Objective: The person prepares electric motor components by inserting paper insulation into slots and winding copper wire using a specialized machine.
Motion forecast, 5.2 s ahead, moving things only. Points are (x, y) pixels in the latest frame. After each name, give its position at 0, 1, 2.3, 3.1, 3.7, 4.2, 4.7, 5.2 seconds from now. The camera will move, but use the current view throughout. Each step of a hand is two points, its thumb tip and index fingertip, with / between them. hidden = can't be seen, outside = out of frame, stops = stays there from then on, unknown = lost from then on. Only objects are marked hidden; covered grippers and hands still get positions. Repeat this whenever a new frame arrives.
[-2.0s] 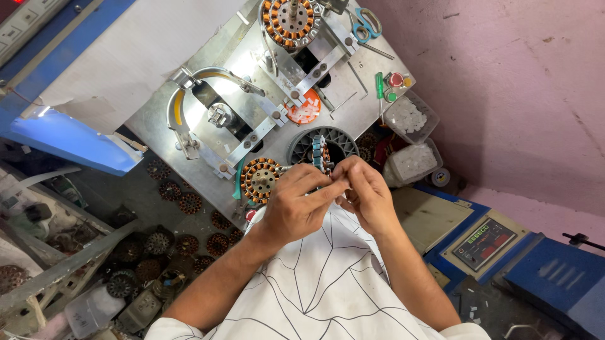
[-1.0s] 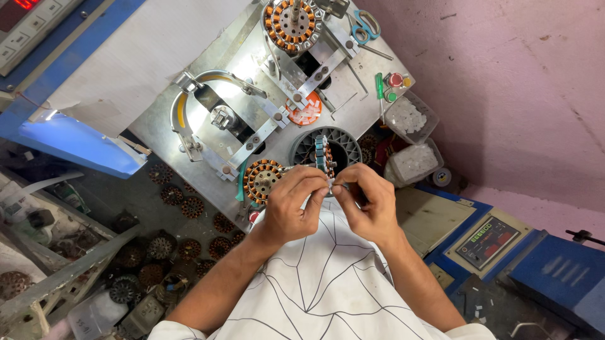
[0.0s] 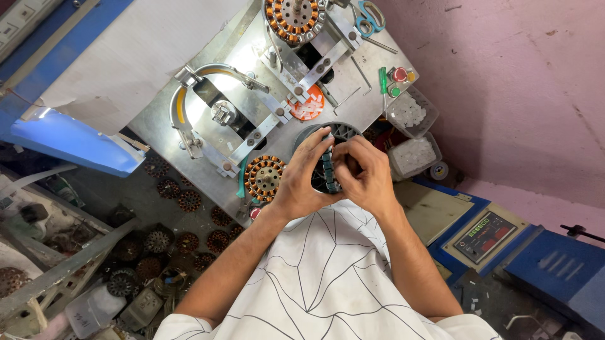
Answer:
teal-edged stator with copper coils and white insulation: (328, 166) (320, 166) (350, 163) (295, 155) (272, 152) (222, 113) (217, 112) (203, 107)
left hand: (344, 189)/(329, 138) (314, 166)/(316, 156) outside/(453, 321) (391, 246)/(385, 225) (266, 163)/(260, 152) (221, 116)/(212, 109) (212, 114)/(207, 102) (203, 102)/(190, 94)
right hand: (339, 162)/(337, 155) (337, 160)/(338, 153) (409, 184)/(426, 177) (337, 193)/(341, 156) (292, 165)/(287, 137) (365, 151)/(360, 139) (325, 178)/(320, 165) (296, 200)/(292, 185)

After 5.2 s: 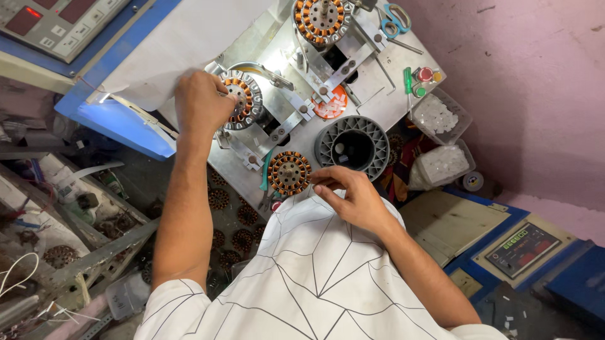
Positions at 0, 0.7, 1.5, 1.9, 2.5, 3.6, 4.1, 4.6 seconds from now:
teal-edged stator with copper coils and white insulation: (236, 99) (246, 109) (247, 108) (247, 114) (220, 126) (239, 90) (231, 95) (231, 95)
left hand: (237, 97)/(226, 89) (251, 107)/(241, 98) (222, 93)/(226, 80) (210, 98)/(211, 91) (185, 112)/(182, 106) (241, 93)/(232, 83) (292, 167)/(279, 155) (279, 179)/(279, 176)
right hand: (316, 188)/(313, 174) (290, 203)/(287, 187) (289, 187)/(278, 177) (295, 189)/(282, 179) (239, 123)/(241, 105) outside (311, 160)/(309, 147) (366, 167)/(369, 158)

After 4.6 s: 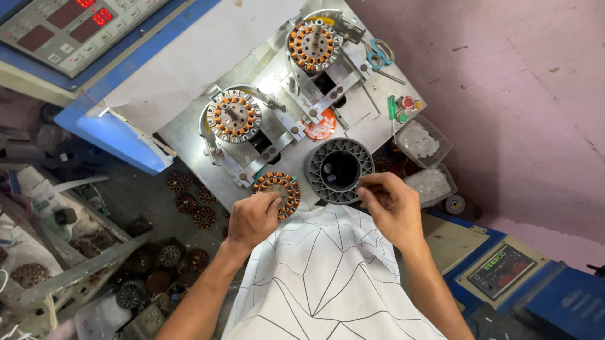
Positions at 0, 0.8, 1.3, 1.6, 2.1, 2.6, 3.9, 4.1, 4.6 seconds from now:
brown-edged stator with copper coils: (276, 195) (341, 177) (338, 178) (332, 175) (332, 174) (335, 174) (354, 194) (366, 204) (336, 173)
left hand: (278, 200)/(278, 197) (353, 191)/(359, 160) (343, 217)/(326, 179) outside (323, 190)/(332, 163) (334, 209)/(331, 208) (342, 209)/(341, 202) (338, 214)/(335, 207) (316, 172)/(309, 150)
right hand: (362, 189)/(364, 180) (377, 194)/(386, 177) (355, 192)/(359, 167) (335, 185)/(334, 170) (349, 241)/(352, 236) (343, 192)/(341, 167) (384, 184)/(382, 158) (401, 221)/(360, 156) (332, 202)/(339, 156)

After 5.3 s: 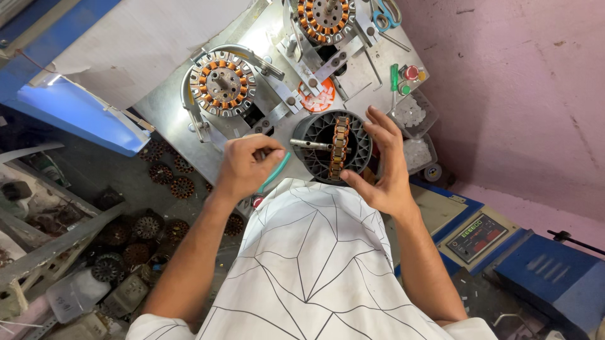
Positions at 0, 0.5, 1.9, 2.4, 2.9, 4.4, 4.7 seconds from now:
brown-edged stator with copper coils: (339, 147) (336, 146) (351, 143) (362, 142) (333, 154) (350, 135) (351, 141)
left hand: (281, 152)/(281, 148) (193, 161)/(189, 156) (304, 150)/(308, 149) (351, 139)/(349, 137) (338, 170)/(338, 162) (345, 158)/(346, 150) (348, 163)/(348, 155)
right hand: (338, 175)/(363, 124) (312, 174)/(312, 155) (351, 163)/(356, 159) (377, 160)/(374, 154) (380, 164)/(392, 159) (359, 165)/(358, 157) (356, 168)/(357, 163)

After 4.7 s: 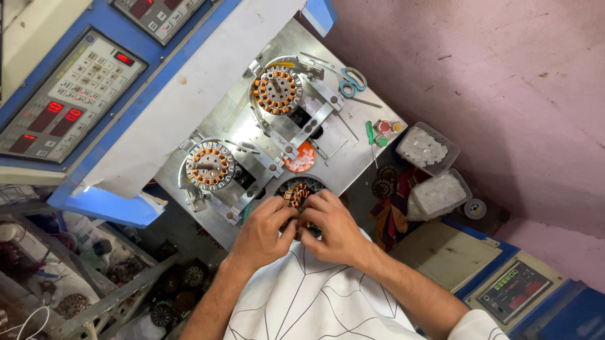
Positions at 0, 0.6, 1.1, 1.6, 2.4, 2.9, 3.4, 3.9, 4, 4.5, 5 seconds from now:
brown-edged stator with copper coils: (298, 201) (298, 206) (300, 212) (296, 209) (293, 228) (294, 240) (283, 229) (293, 222) (292, 224) (297, 218) (300, 225)
left hand: (294, 223)/(293, 215) (297, 225)/(296, 217) (300, 227)/(298, 221) (295, 226)/(294, 221) (298, 222)/(306, 211) (297, 227)/(302, 219) (249, 220)/(251, 219) (277, 225)/(273, 223) (277, 225)/(274, 222) (278, 229)/(279, 221) (281, 236)/(284, 227)
right hand: (306, 225)/(307, 220) (309, 227)/(310, 221) (313, 225)/(315, 220) (307, 223)/(308, 218) (317, 228)/(317, 221) (304, 235)/(303, 225) (290, 225)/(297, 224) (313, 319)/(315, 299) outside outside outside

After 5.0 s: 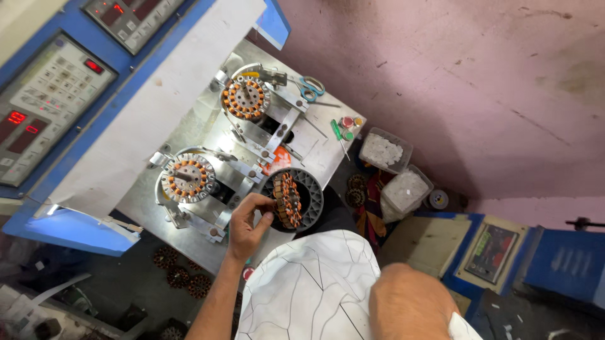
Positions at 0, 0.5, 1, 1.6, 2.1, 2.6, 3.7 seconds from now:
brown-edged stator with copper coils: (286, 200) (286, 203) (286, 201) (277, 198) (269, 198) (279, 201) (280, 202)
left hand: (270, 215)/(272, 206) (271, 218)/(270, 206) (278, 217)/(273, 211) (244, 229)/(249, 226) (203, 249)/(207, 245) (263, 206)/(269, 207) (257, 208)/(261, 207)
right hand: outside/(394, 315) outside/(418, 302) (292, 224)/(296, 187) (271, 212)/(288, 184) (262, 235)/(250, 228) (295, 194)/(295, 191) (298, 188)/(300, 182)

